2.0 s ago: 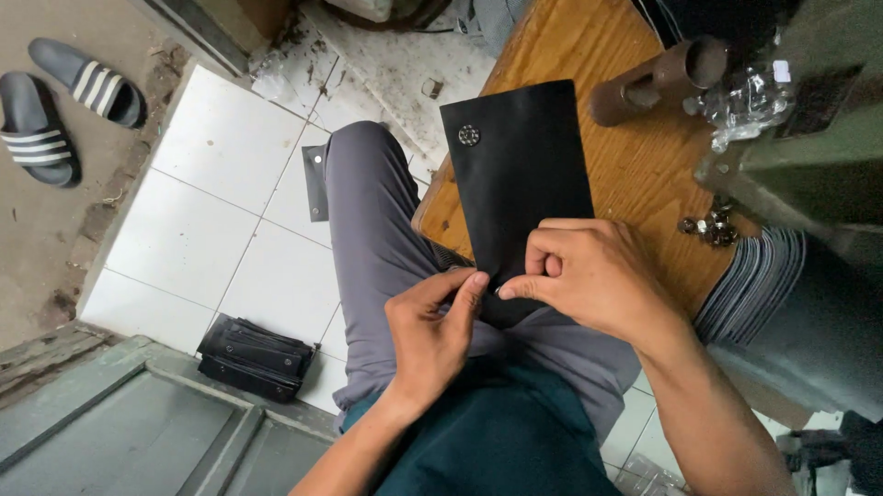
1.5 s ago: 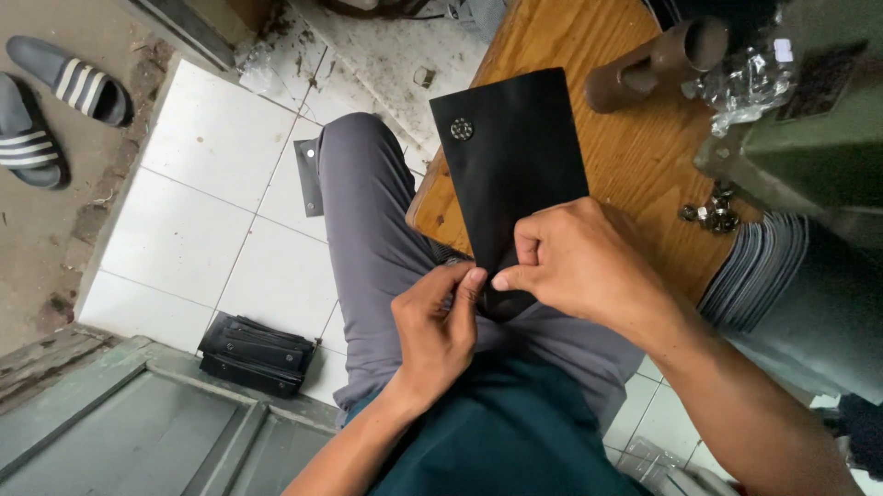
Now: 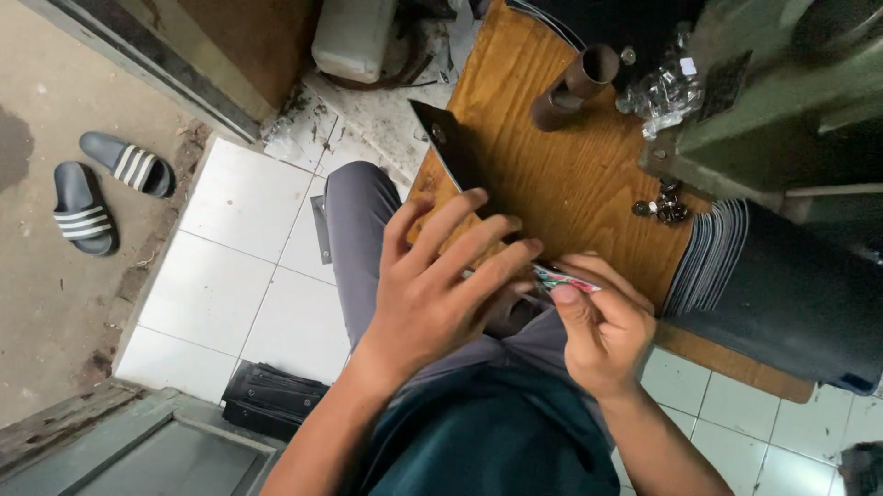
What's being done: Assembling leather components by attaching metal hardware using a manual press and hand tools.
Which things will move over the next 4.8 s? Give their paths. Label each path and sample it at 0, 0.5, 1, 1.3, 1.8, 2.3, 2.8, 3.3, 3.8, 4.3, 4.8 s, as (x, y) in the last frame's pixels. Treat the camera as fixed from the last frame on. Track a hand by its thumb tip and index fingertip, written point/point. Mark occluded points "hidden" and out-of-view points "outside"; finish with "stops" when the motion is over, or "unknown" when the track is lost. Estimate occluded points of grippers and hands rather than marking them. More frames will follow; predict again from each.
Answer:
black and floral leather panel: (479, 207) (538, 309) (534, 318) (478, 328) (318, 282) (279, 286) (449, 302) (484, 230) (497, 232) stops
left hand: (530, 272)/(530, 237) (571, 284)/(550, 285) (575, 286)/(551, 294) (502, 274)/(476, 295) (288, 317)/(318, 289) (348, 353)/(309, 306) (364, 253)/(370, 234) (397, 229)/(398, 219) (413, 236)/(412, 227) (412, 236)/(411, 227) (414, 247)/(415, 239)
right hand: (554, 291)/(554, 279) (582, 316)/(562, 301) (589, 318)/(564, 305) (539, 307)/(521, 322) (308, 358)/(296, 351) (294, 361)/(308, 286) (491, 282)/(477, 270) (594, 156)/(583, 142) (562, 195)/(558, 173) (558, 192)/(554, 171) (561, 183)/(557, 171)

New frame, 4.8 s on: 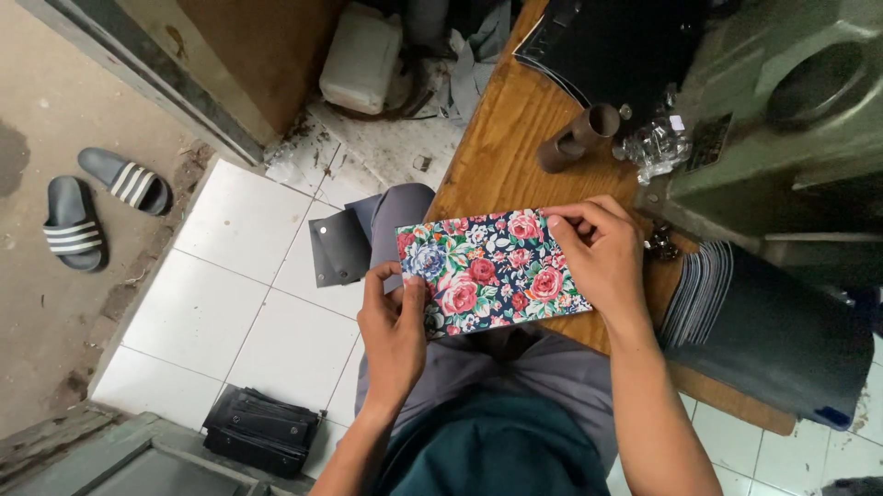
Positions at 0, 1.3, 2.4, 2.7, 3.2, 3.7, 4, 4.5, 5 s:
black and floral leather panel: (493, 271) (507, 253) (520, 244) (520, 259) (507, 264) (514, 250) (514, 249) (517, 246) (530, 248)
brown metal tube tool: (577, 139) (503, 171) (447, 204) (476, 215) (502, 181) (475, 202) (466, 211) (448, 225) (462, 207)
left hand: (414, 279)/(414, 271) (455, 255)/(433, 222) (455, 252)/(431, 224) (454, 254)/(434, 224) (448, 256)/(422, 216) (452, 257)/(420, 217) (453, 256)/(420, 214) (459, 258)/(384, 201) (452, 254)/(370, 203)
right hand: (550, 225)/(547, 214) (483, 160)/(497, 146) (441, 176)/(434, 204) (501, 184)/(470, 201) (549, 125)/(514, 143) (509, 142)/(504, 157) (504, 152)/(504, 161) (426, 200)/(432, 212) (490, 149)/(485, 163)

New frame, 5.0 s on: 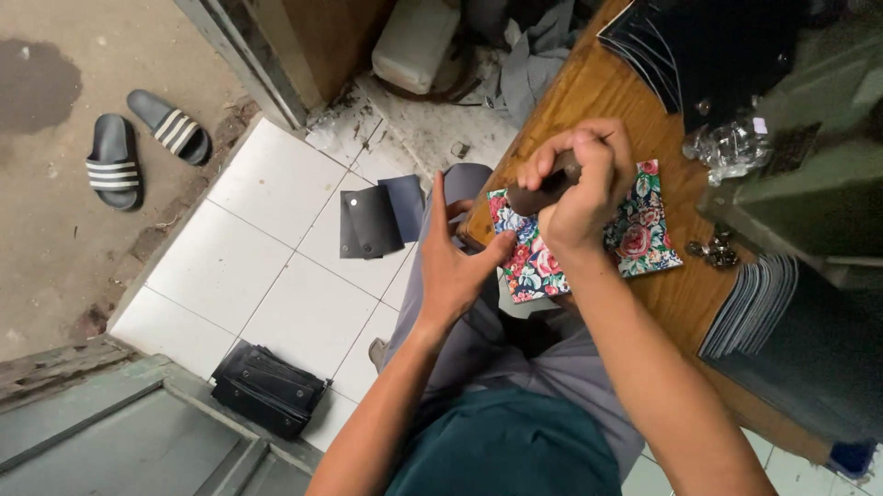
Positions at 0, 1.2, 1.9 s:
black and floral leather panel: (593, 241) (545, 247) (501, 250)
brown metal tube tool: (544, 185) (729, 280) (724, 269)
left hand: (512, 235)/(434, 173) (464, 248)/(469, 226) (425, 229)/(435, 228)
right hand: (585, 128)/(575, 143) (765, 260)/(757, 257) (745, 256)/(759, 243)

